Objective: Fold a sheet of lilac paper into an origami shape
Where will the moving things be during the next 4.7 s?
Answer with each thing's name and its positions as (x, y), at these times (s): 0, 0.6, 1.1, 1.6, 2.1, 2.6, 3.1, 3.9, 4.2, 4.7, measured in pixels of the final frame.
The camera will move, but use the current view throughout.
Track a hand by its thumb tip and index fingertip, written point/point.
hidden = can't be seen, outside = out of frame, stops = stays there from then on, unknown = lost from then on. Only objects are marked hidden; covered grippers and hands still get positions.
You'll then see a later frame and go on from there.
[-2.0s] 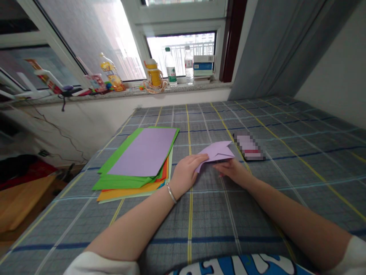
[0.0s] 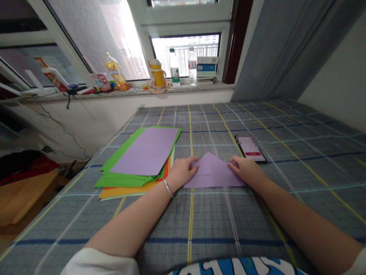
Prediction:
folded lilac paper: (212, 173) (212, 171) (211, 171) (211, 165) (209, 165) (209, 165) (209, 165) (207, 166) (208, 166) (211, 163)
left hand: (197, 167)/(199, 160) (206, 178)/(214, 174) (210, 192)/(211, 176) (207, 176)/(204, 175) (203, 169)/(197, 168) (201, 168)/(196, 167) (201, 168)/(195, 167) (189, 173)/(187, 173) (191, 173)/(194, 165) (209, 183)/(216, 171)
right hand: (229, 164)/(230, 166) (221, 176)/(214, 173) (219, 188)/(215, 177) (221, 174)/(221, 176) (217, 168)/(221, 168) (217, 166)/(221, 167) stops

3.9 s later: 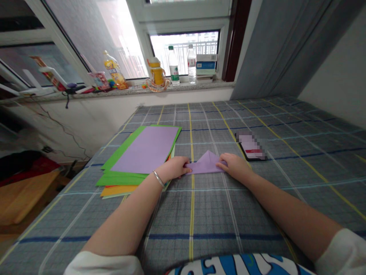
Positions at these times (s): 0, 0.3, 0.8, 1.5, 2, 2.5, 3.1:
folded lilac paper: (208, 163) (208, 163) (211, 161) stops
left hand: (190, 171)/(187, 170) (191, 170)/(195, 162) (209, 180)/(216, 169) (210, 184)/(218, 171) (211, 184)/(218, 171) (211, 184)/(217, 169) (209, 183)/(216, 174)
right hand: (217, 164)/(221, 165) (218, 164)/(221, 165) (218, 163)/(221, 164) (238, 164)/(232, 160) (238, 163)/(230, 162) (222, 173)/(218, 175) (227, 173)/(223, 175)

